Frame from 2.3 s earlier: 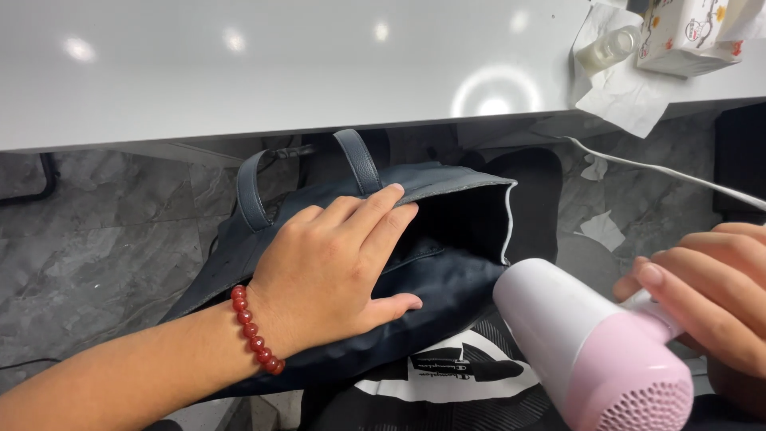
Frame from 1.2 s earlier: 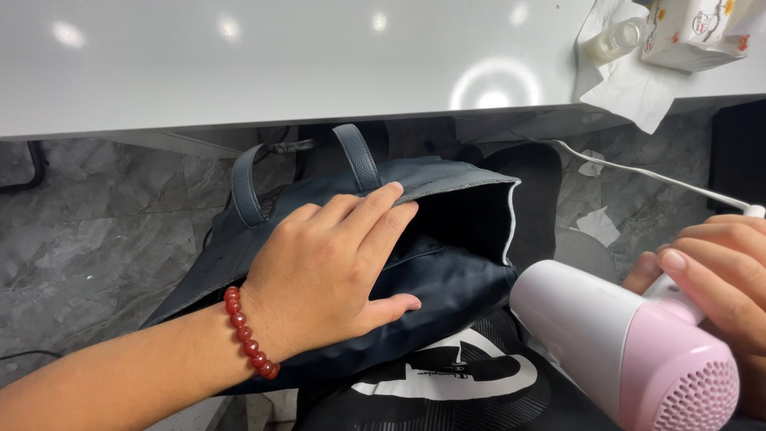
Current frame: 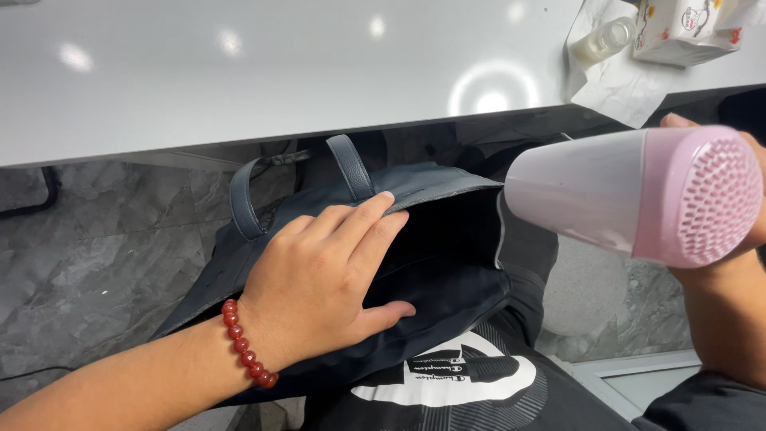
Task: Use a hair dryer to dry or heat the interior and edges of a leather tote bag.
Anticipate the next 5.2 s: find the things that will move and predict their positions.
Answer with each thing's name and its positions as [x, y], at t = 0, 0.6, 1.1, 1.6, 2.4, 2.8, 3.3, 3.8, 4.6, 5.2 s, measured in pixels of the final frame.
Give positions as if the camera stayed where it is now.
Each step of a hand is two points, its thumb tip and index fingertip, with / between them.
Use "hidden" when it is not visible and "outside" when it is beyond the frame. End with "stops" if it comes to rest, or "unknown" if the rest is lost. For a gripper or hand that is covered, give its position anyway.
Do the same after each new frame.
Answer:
pink and white hair dryer: hidden [590, 281] [623, 304] [677, 198] [541, 135] [536, 139] [533, 143] [530, 146] stops
navy leather tote bag: [383, 269] [383, 272] [384, 267] [409, 262] [376, 232] [381, 227] [382, 227] [380, 227] [369, 225] [370, 219]
left hand: [407, 314]/[395, 216] [406, 318]/[394, 218] [407, 317]/[391, 215] [411, 320]/[404, 233] [459, 318]/[496, 263] [460, 321]/[516, 257] [461, 315]/[513, 256] [461, 315]/[515, 255] [456, 322]/[511, 245] [458, 318]/[509, 228]

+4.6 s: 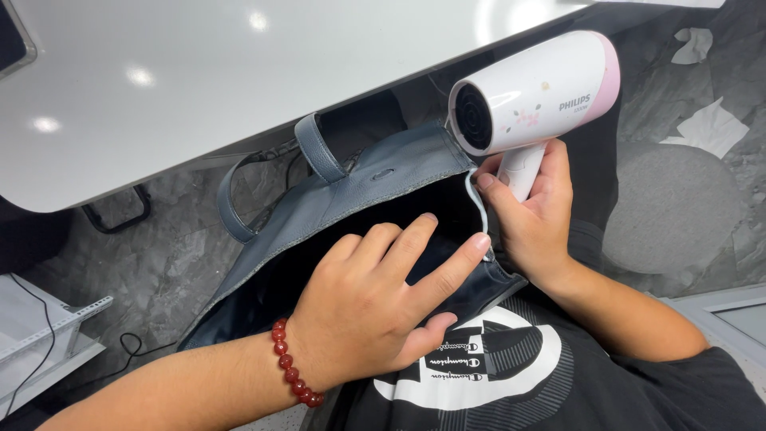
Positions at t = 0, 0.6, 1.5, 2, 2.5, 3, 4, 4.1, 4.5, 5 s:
pink and white hair dryer: [536, 98] [537, 98] [638, 68] [627, 180] [614, 307] [616, 293] [676, 211] [703, 191] [664, 237] [676, 219]
navy leather tote bag: [347, 227] [348, 220] [345, 223] [392, 298] [340, 292] [322, 296] [353, 295] [352, 298] [361, 293] [359, 266]
left hand: [445, 322]/[485, 241] [447, 319]/[480, 221] [446, 322]/[479, 233] [422, 268]/[419, 218] [397, 213]/[399, 174] [379, 202]/[390, 183] [196, 275]/[236, 217] [225, 279]/[263, 218] [260, 252]/[303, 209] [266, 229]/[309, 197]
right hand: [485, 176]/[513, 146] [488, 176]/[514, 144] [550, 152]/[594, 125] unknown

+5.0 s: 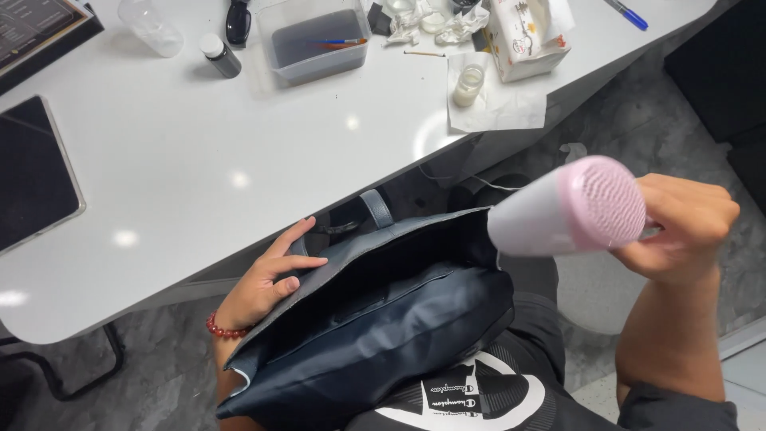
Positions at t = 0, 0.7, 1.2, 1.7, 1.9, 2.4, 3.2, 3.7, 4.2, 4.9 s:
pink and white hair dryer: [569, 210] [536, 203] [525, 214] [536, 199] [539, 216] [548, 197] [566, 151] [562, 143] [552, 154] [556, 180]
left hand: [299, 284]/[324, 263] [296, 286]/[324, 265] [298, 291]/[324, 270] [301, 293]/[325, 272] [303, 295]/[326, 273] [304, 297]/[327, 274] [308, 301]/[328, 278] stops
right hand: [583, 206]/[610, 181] [560, 188]/[579, 157] [552, 183]/[565, 148] [560, 193]/[563, 149] [563, 199]/[563, 154] [566, 195]/[567, 153] [582, 186]/[590, 146] [575, 183]/[584, 143] [569, 177]/[579, 136] [571, 184]/[584, 150]

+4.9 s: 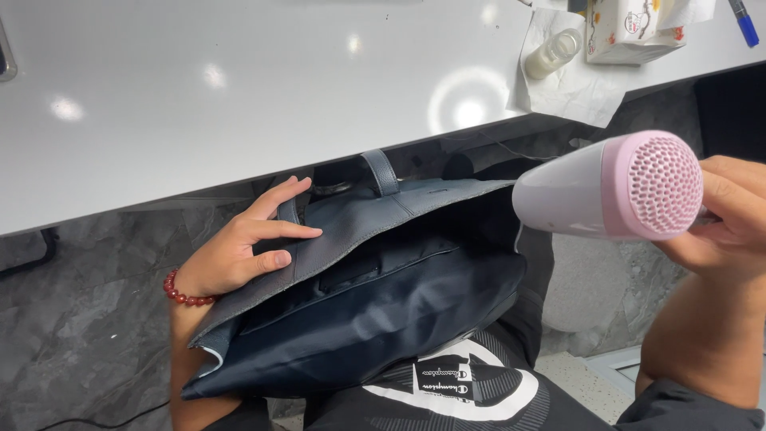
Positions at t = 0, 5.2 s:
navy leather tote bag: [363, 285] [377, 276]
left hand: [295, 262]/[318, 235] [282, 232]/[274, 215]

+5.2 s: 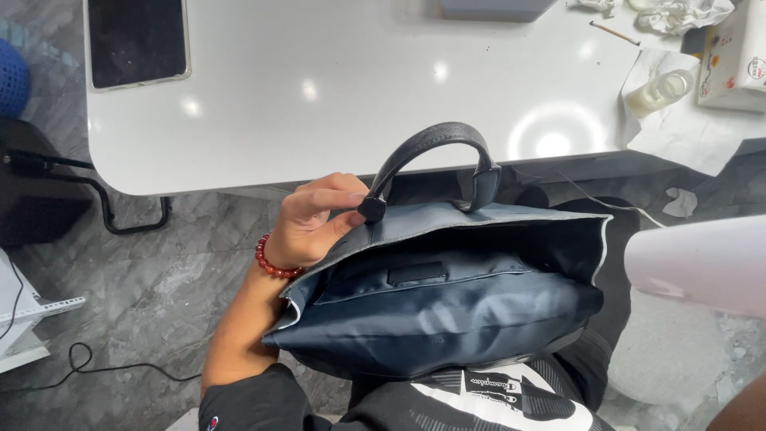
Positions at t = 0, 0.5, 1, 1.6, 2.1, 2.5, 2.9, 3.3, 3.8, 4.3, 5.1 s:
pink and white hair dryer: hidden hidden [715, 243] [702, 185] [700, 180] outside [643, 46] [539, 22] [560, 86] stops
navy leather tote bag: [437, 281] [438, 279] [431, 267] [442, 254] [443, 249] [426, 252] [430, 255] [440, 249] [439, 275] [430, 235] [426, 230]
left hand: [364, 220]/[366, 201] [359, 196]/[357, 157] [246, 183]/[239, 156] [370, 329]/[380, 316] [381, 309]/[392, 298] [362, 280]/[373, 273] [367, 265]/[378, 260] [341, 301]/[353, 296] [426, 313]/[442, 308] [429, 350]/[423, 315] [431, 363]/[428, 340]

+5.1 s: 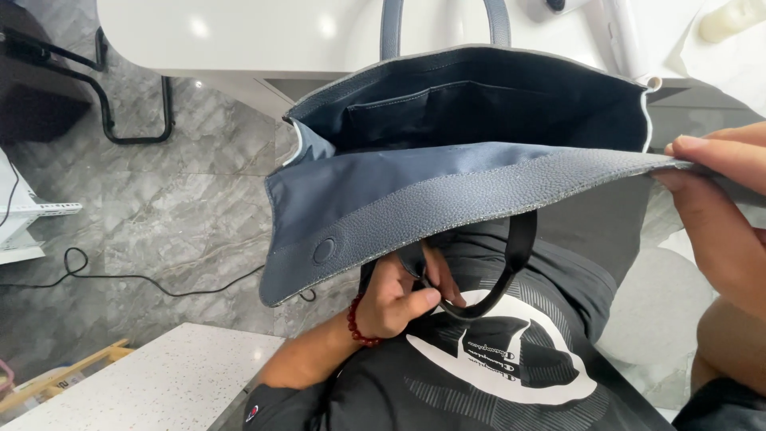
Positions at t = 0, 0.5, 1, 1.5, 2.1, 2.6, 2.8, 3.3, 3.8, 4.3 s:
pink and white hair dryer: [604, 14] [604, 14] [604, 14] [604, 14] [604, 14] [604, 14] [604, 14] outside [732, 104] [748, 152]
navy leather tote bag: [455, 156] [457, 161] [464, 156] [456, 155] [434, 196] [468, 180] [471, 178] [460, 182] [410, 206] [416, 198]
left hand: [436, 301]/[436, 279] [421, 298]/[422, 300] [403, 281]/[422, 263] [392, 263]/[414, 253] [384, 222]/[381, 219] [229, 283]/[215, 262] [556, 264]/[568, 184] [548, 255]/[548, 213] [497, 256]/[511, 209] [492, 274]/[482, 253]
right hand: [669, 177]/[678, 144] [649, 190]/[667, 157] [647, 190]/[671, 156] [646, 198]/[672, 164] [565, 310]/[561, 293] [549, 289]/[547, 280] [541, 315]/[550, 303] [596, 89]/[641, 30] [672, 182]/[713, 151] [641, 210]/[698, 179]

